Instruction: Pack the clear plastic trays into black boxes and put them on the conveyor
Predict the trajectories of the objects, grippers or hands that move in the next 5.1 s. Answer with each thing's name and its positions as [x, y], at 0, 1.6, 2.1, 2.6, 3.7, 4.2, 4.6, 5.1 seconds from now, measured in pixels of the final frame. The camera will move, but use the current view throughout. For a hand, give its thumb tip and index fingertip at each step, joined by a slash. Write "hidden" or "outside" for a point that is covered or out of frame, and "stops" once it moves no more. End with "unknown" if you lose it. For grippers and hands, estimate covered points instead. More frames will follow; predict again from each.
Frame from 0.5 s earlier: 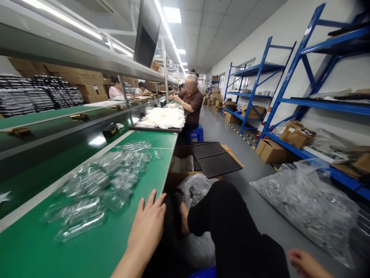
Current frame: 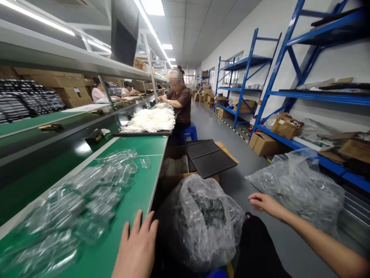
large clear plastic bag of trays: [202, 222] [187, 191] [192, 193] [194, 200] [196, 196] stops
right hand: [250, 198]/[249, 199] [205, 192]/[204, 196] [217, 190]/[218, 194] [213, 194]/[213, 195] [215, 198]/[218, 198] [209, 198]/[210, 200] [204, 195]/[205, 198] [203, 197]/[205, 201]

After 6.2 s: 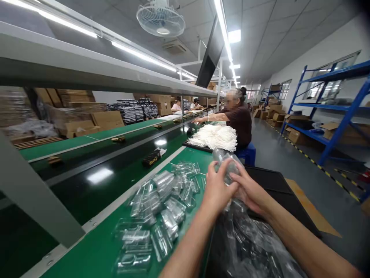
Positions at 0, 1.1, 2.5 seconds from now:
bunch of clear plastic trays: [227, 166] [169, 178] hidden
left hand: [235, 185]/[230, 161] [144, 168]/[142, 170] [232, 193]/[230, 183]
right hand: [230, 173]/[231, 161] [179, 158]/[179, 154] [295, 224]/[286, 220]

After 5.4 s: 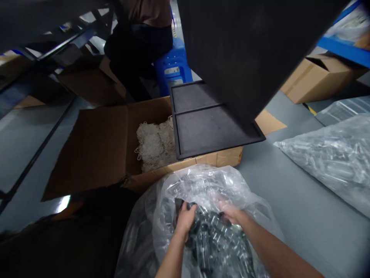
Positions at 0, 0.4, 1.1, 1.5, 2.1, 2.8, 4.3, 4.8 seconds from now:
bunch of clear plastic trays: [207, 215] [212, 217] [218, 253] hidden hidden hidden hidden hidden
right hand: [211, 200]/[210, 199] [211, 201]/[207, 202] [220, 230]/[217, 214] unknown

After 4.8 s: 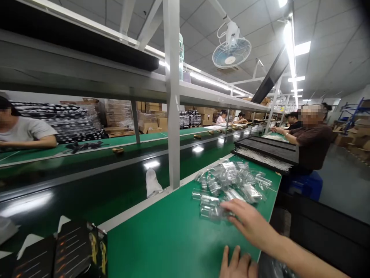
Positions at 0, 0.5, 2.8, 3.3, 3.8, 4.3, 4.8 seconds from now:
clear plastic tray: [223, 212] [211, 244] hidden [158, 235] [159, 223] [175, 246] [180, 249]
handheld device in white sleeve: [153, 183] [153, 183] [156, 189] [185, 273] [179, 268] [161, 242] [168, 240]
right hand: [234, 212]/[224, 203] [224, 224]/[211, 229] unknown

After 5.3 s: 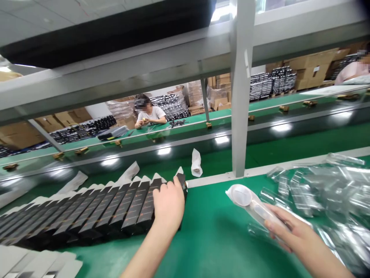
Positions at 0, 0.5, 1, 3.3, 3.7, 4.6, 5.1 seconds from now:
clear plastic tray: [266, 215] [281, 255] [270, 260] hidden hidden hidden hidden
handheld device in white sleeve: [256, 208] [270, 252] [254, 257] hidden hidden hidden hidden
black box with gold picture: [176, 195] [220, 245] [209, 256] [208, 160] stops
handheld device in white sleeve: [197, 163] [197, 163] [197, 163] [216, 187] [229, 226] [262, 221] [275, 231]
clear plastic tray: hidden hidden hidden hidden [242, 240] [273, 229] [286, 235]
black box with gold picture: [178, 205] [178, 205] [178, 205] [178, 205] [178, 205] [175, 200] [218, 231]
left hand: [179, 191]/[176, 179] [219, 262]/[215, 232] [214, 274]/[205, 239] [220, 176]/[218, 177] [249, 245]/[227, 218] [207, 214]/[196, 195] [218, 246]/[214, 219]
right hand: [266, 221]/[259, 208] [286, 254]/[274, 249] [271, 268]/[263, 264] unknown

